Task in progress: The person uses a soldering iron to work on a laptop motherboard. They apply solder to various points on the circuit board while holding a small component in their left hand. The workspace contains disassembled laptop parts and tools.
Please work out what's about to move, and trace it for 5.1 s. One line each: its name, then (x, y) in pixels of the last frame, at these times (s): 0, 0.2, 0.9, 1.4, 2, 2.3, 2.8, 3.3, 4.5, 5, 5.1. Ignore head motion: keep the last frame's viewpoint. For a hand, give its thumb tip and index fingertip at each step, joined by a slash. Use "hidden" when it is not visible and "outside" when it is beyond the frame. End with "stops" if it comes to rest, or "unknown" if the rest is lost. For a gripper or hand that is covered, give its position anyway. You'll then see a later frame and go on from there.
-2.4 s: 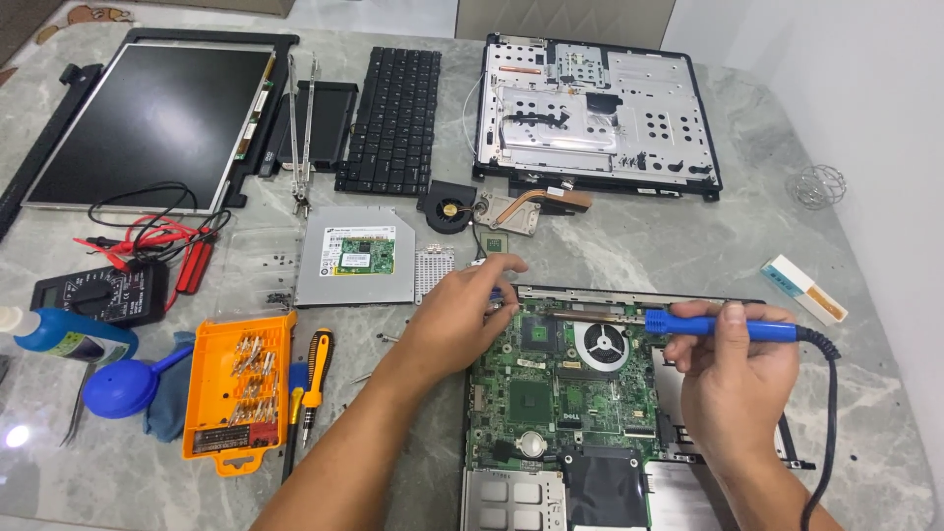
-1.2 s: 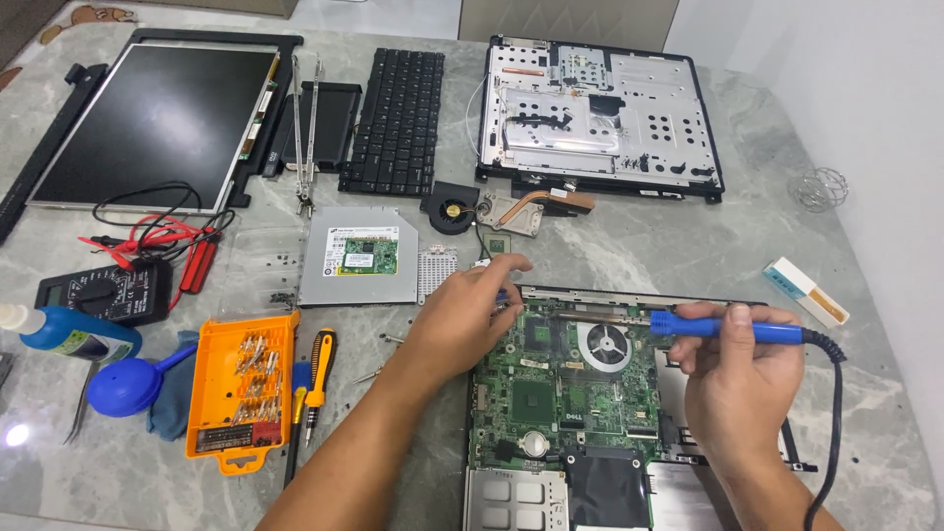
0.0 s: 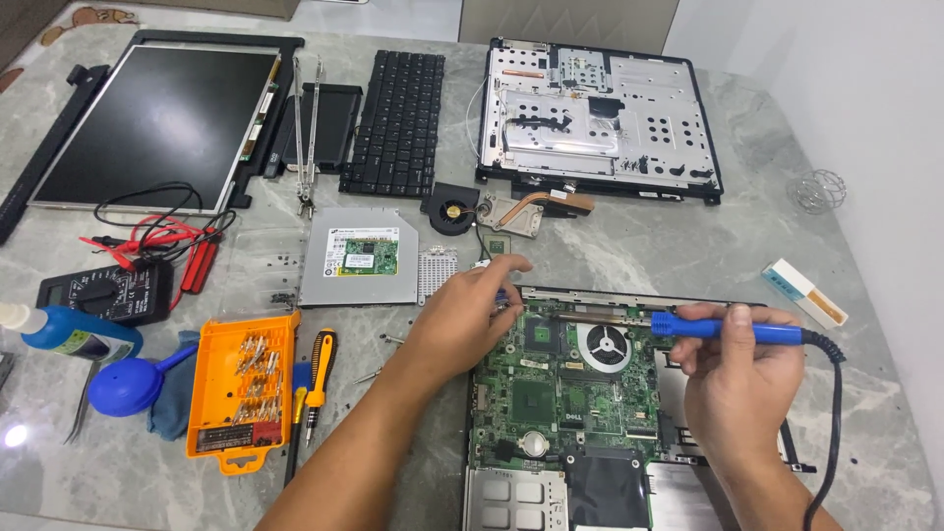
blue soldering iron: (681, 326) (680, 326) (681, 327) (681, 326) (686, 327) (686, 327) (698, 327) (765, 350) outside outside outside
small blue solder spool: (500, 298) (500, 298) (502, 299) (502, 299) (501, 299) (501, 300) (498, 300) (494, 295) (471, 284) stops
laptop base with green motherboard: (630, 432) (630, 432) (630, 432) (630, 432) (630, 432) (630, 432) (630, 432) (630, 432) (669, 425) (663, 425) (661, 425)
left hand: (514, 314)/(527, 268) (515, 314)/(528, 271) (514, 312)/(528, 268) (515, 311)/(527, 270) (511, 312)/(527, 272) (512, 313)/(527, 271) (512, 315)/(526, 271) (507, 308)/(521, 266) (495, 281)/(494, 241) stops
right hand: (740, 304)/(739, 319) (736, 304)/(737, 319) (736, 305)/(740, 318) (736, 306)/(741, 317) (744, 308)/(748, 321) (744, 308)/(748, 321) (759, 308)/(759, 316) (850, 387)/(798, 344) outside unknown

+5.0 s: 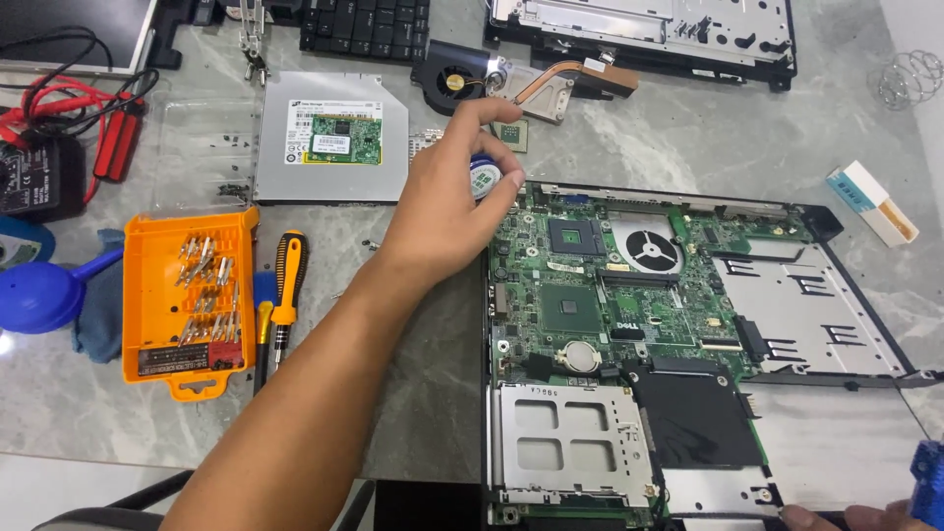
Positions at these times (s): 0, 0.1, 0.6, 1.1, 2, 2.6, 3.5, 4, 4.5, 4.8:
blue soldering iron: (888, 476) (877, 474) (825, 467) (772, 453) (778, 204) (756, 215) stops
small blue solder spool: (484, 178) (487, 177) (495, 191) (505, 204) (512, 196) stops
laptop base with green motherboard: (683, 348) (681, 348) (674, 348) (657, 351) (676, 342) stops
left hand: (515, 173)/(518, 114) (518, 174)/(520, 115) (527, 200)/(534, 133) (534, 218)/(547, 150) stops

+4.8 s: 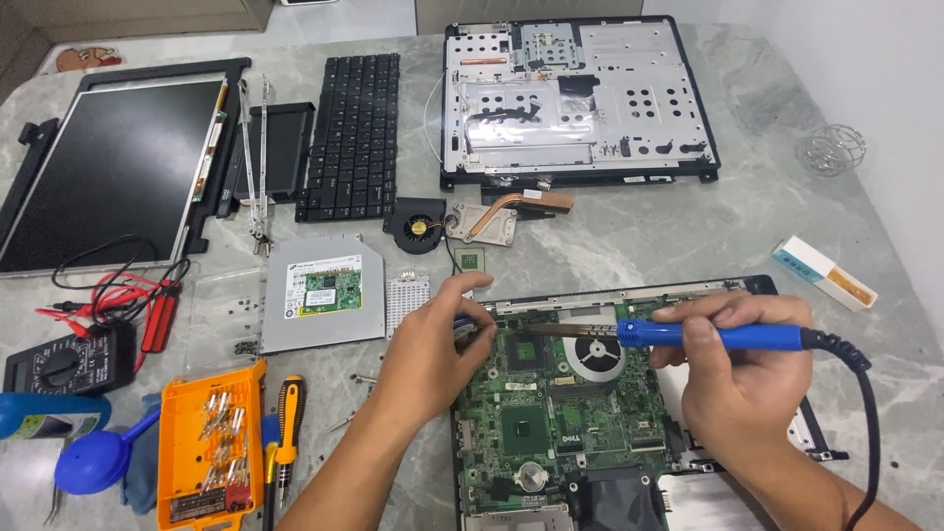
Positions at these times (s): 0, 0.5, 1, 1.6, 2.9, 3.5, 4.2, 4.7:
blue soldering iron: (651, 335) (647, 343) (645, 344) (645, 346) (635, 365) (629, 369) (622, 379) (638, 382)
right hand: (697, 317)/(730, 314) (690, 334)/(727, 328) (689, 337)/(725, 331) (687, 341)/(724, 336) (668, 372)/(704, 366) (660, 381)/(696, 372) (640, 385)/(664, 388) (660, 386)/(702, 379)

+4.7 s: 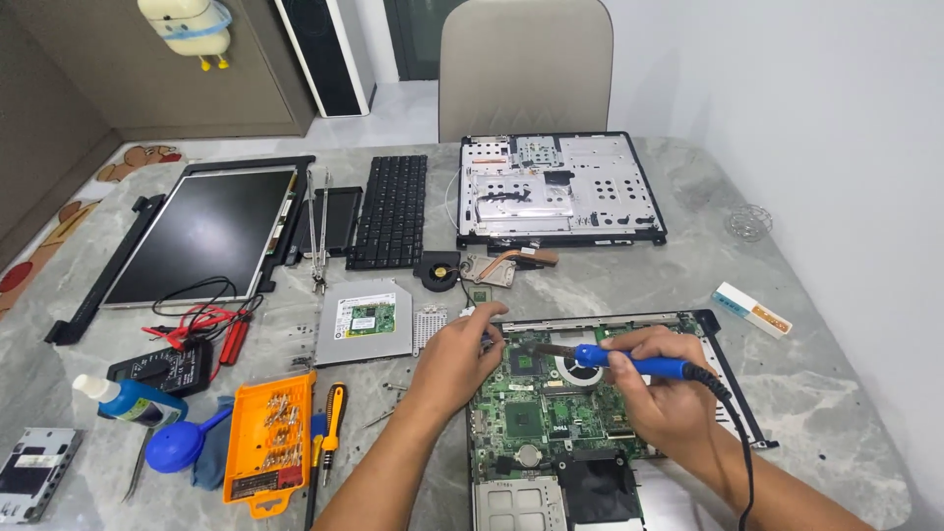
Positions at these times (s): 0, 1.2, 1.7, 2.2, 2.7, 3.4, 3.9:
blue soldering iron: (600, 357) (598, 355) (599, 355) (597, 355) (596, 357) (598, 357) (632, 351)
small blue solder spool: (485, 342) (487, 342) (487, 343) (487, 344) (488, 343) (487, 343) (447, 328)
left hand: (500, 352)/(506, 313) (500, 351)/(507, 311) (501, 351)/(507, 311) (501, 355)/(509, 313) (503, 354)/(510, 313) (501, 353)/(507, 309) (472, 323)/(449, 284)
right hand: (616, 360)/(642, 350) (616, 354)/(641, 349) (614, 355)/(639, 350) (613, 355)/(637, 348) (611, 358)/(636, 352) (612, 358)/(636, 353) (655, 371)/(671, 378)

